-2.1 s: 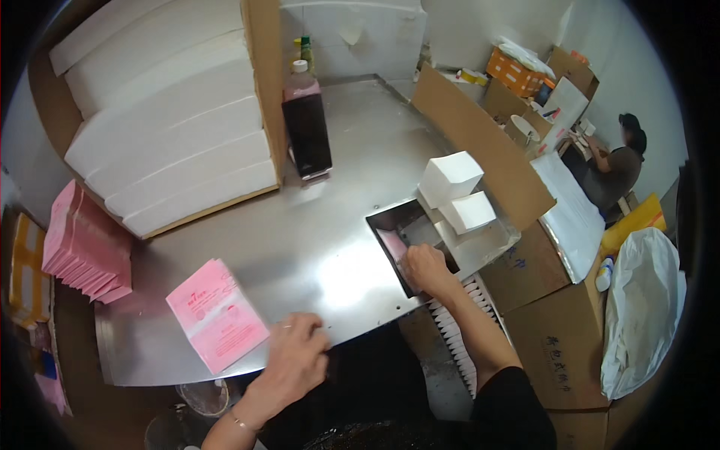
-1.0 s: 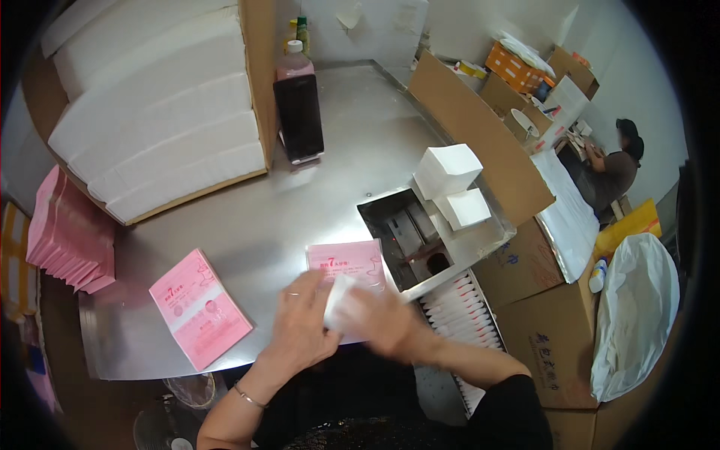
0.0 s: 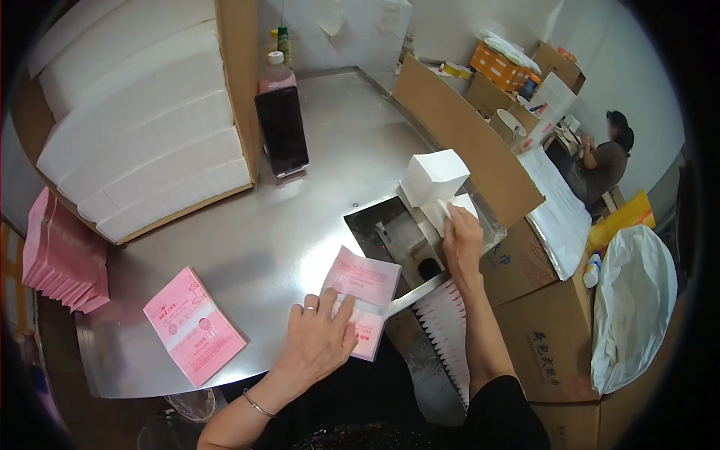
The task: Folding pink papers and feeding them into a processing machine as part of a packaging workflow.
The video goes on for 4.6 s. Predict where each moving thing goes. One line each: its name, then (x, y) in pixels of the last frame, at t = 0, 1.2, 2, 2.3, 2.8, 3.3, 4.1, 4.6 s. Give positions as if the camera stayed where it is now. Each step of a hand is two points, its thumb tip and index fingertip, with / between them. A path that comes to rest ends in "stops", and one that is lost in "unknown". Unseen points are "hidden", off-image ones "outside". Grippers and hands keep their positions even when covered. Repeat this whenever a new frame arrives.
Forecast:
pink printed wrapper: (359, 301) (375, 243) hidden hidden hidden hidden hidden hidden
pink printed wrapper: (195, 325) (195, 325) (337, 306) (324, 276) (325, 294) (329, 296) (408, 250) hidden
pink printed wrapper: hidden hidden (194, 328) (194, 328) (194, 328) (194, 328) (196, 318) (307, 294)
folded white tissues: hidden (452, 211) (384, 240) (352, 257) (299, 284) hidden hidden hidden
folded white tissues: hidden hidden (450, 214) (450, 214) (453, 211) (336, 299) hidden hidden
folded white tissues: hidden hidden hidden hidden hidden (439, 165) (438, 164) (425, 176)
left hand: (348, 324)/(343, 298) (322, 341)/(321, 308) (339, 334)/(344, 312) (345, 324)/(326, 282) (343, 317)/(322, 286) (334, 336)/(321, 301) (203, 347)/(197, 331) (319, 319)/(318, 310)
right hand: (447, 221)/(447, 207) (374, 251)/(375, 244) (406, 268)/(396, 250) (322, 307)/(319, 292) (441, 221)/(445, 226) (359, 324)/(347, 308) (427, 172)/(434, 161) (429, 173)/(430, 175)

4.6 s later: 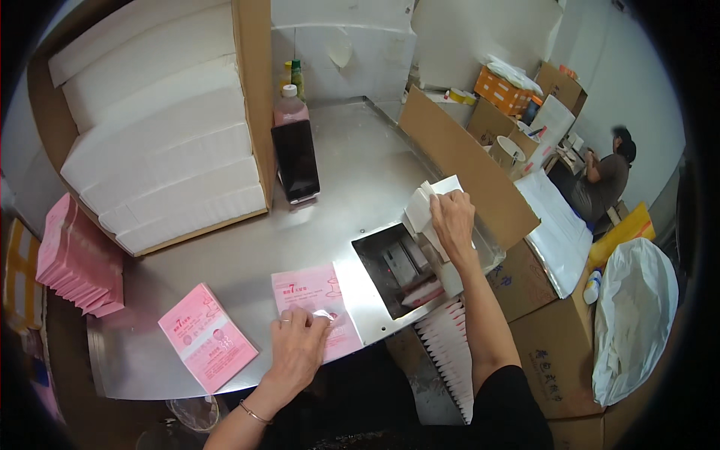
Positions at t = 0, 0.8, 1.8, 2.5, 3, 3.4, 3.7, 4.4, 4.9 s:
pink printed wrapper: (316, 310) (324, 290) (324, 302) (342, 318) (363, 275) (376, 264) (409, 270) hidden hidden
pink printed wrapper: (207, 337) (207, 337) (207, 337) (207, 337) (207, 337) (207, 337) (206, 329) (323, 312) (344, 309)
folded white tissues: hidden (447, 193) (448, 215) (415, 235) hidden hidden hidden hidden hidden
folded white tissues: hidden hidden hidden hidden (454, 220) (454, 220) (450, 220) (442, 230) (338, 338)
left hand: (327, 334)/(326, 326) (344, 337)/(328, 296) (338, 329)/(312, 302) (340, 345)/(336, 323) (320, 353)/(319, 319) (314, 362)/(321, 339) (206, 353)/(197, 337) (334, 325)/(327, 323) (332, 350)/(322, 308)
right hand: (433, 200)/(434, 202) (333, 300)/(329, 285) (460, 207)/(465, 200) (423, 255)/(422, 232) (369, 271)/(366, 259) (382, 281)/(388, 285) (439, 233)/(444, 222) (449, 230)/(449, 224) (346, 372)/(325, 356)

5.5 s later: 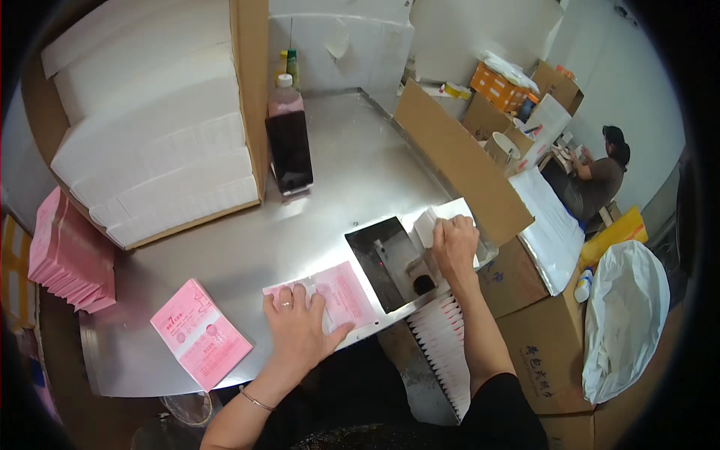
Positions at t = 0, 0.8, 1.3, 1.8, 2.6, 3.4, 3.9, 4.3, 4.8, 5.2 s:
pink printed wrapper: (321, 301) (343, 308) (343, 309) (360, 268) (410, 271) hidden hidden hidden hidden hidden
pink printed wrapper: (201, 334) (201, 334) (201, 334) (201, 334) (338, 307) (319, 295) (329, 309) (357, 268) (401, 268) hidden
pink printed wrapper: hidden hidden hidden hidden (203, 333) (203, 333) (203, 333) (203, 333) (205, 314) (339, 306)
folded white tissues: hidden hidden hidden (446, 213) (434, 218) (288, 293) hidden hidden hidden hidden
folded white tissues: hidden hidden hidden hidden hidden (436, 222) (341, 292) hidden hidden hidden
folded white tissues: hidden hidden hidden hidden hidden hidden (442, 218) (442, 218) (433, 221) (357, 266)
left hand: (341, 320)/(320, 291) (336, 331)/(332, 305) (338, 334)/(334, 309) (313, 342)/(317, 311) (332, 337)/(339, 327) (335, 321)/(317, 291) (334, 339)/(321, 307) (319, 348)/(317, 310) (209, 349)/(211, 335) (336, 339)/(333, 311)
right hand: (436, 225)/(441, 221) (431, 223)/(437, 209) (448, 231)/(442, 208) (364, 266)/(359, 256) (442, 225)/(440, 204) (431, 223)/(436, 217) (356, 308)/(348, 291) (360, 268)/(355, 254) (429, 222)/(436, 225) (373, 285)/(363, 269)

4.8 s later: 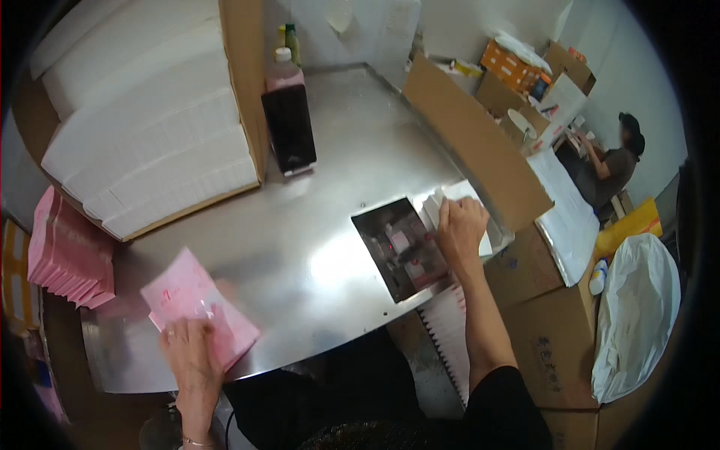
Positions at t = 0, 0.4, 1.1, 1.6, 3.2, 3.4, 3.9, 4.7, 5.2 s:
pink printed wrapper: (200, 308) (343, 298) (310, 289) (329, 290) hidden hidden hidden hidden hidden
pink printed wrapper: hidden (199, 330) (199, 330) (199, 330) (312, 277) (320, 286) (337, 291) (377, 237) (416, 247)
folded white tissues: (446, 204) (362, 254) (279, 286) hidden hidden hidden hidden hidden hidden
folded white tissues: hidden (451, 202) (444, 209) (335, 321) hidden hidden hidden hidden hidden
folded white tissues: hidden hidden hidden (452, 206) hidden (303, 272) hidden hidden hidden
left hand: (206, 345)/(207, 329) (341, 332)/(337, 303) (332, 310)/(309, 284) (329, 330)/(315, 290) (332, 310)/(314, 273) (325, 312)/(318, 278) (338, 319)/(323, 293) (320, 348)/(324, 327) (196, 355)/(193, 338)
right hand: (441, 205)/(448, 208) (381, 274)/(370, 256) (441, 210)/(446, 208) (345, 353)/(328, 336) (338, 291)/(333, 279) (413, 234)/(417, 226) (444, 216)/(443, 198) (379, 252)/(382, 256) (434, 211)/(442, 214)

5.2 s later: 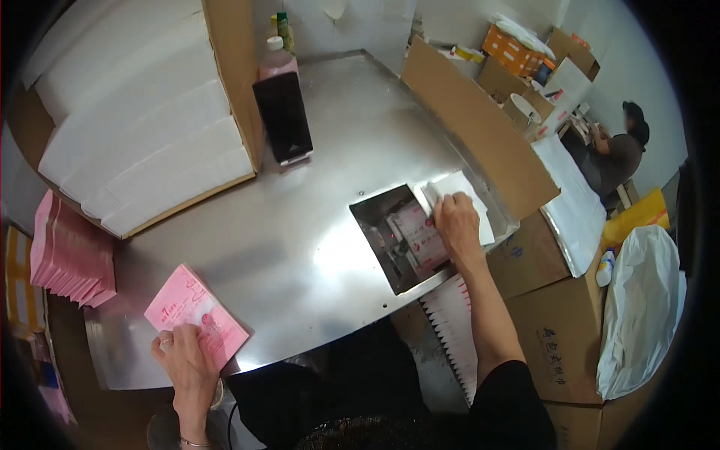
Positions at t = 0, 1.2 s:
pink printed wrapper: (197, 317) (300, 281)
folded white tissues: (442, 193) (278, 272)
folded white tissues: (483, 227) (466, 220)
left hand: (197, 348)/(194, 332) (316, 309)/(295, 280)
right hand: (436, 199)/(445, 203) (446, 234)/(458, 227)

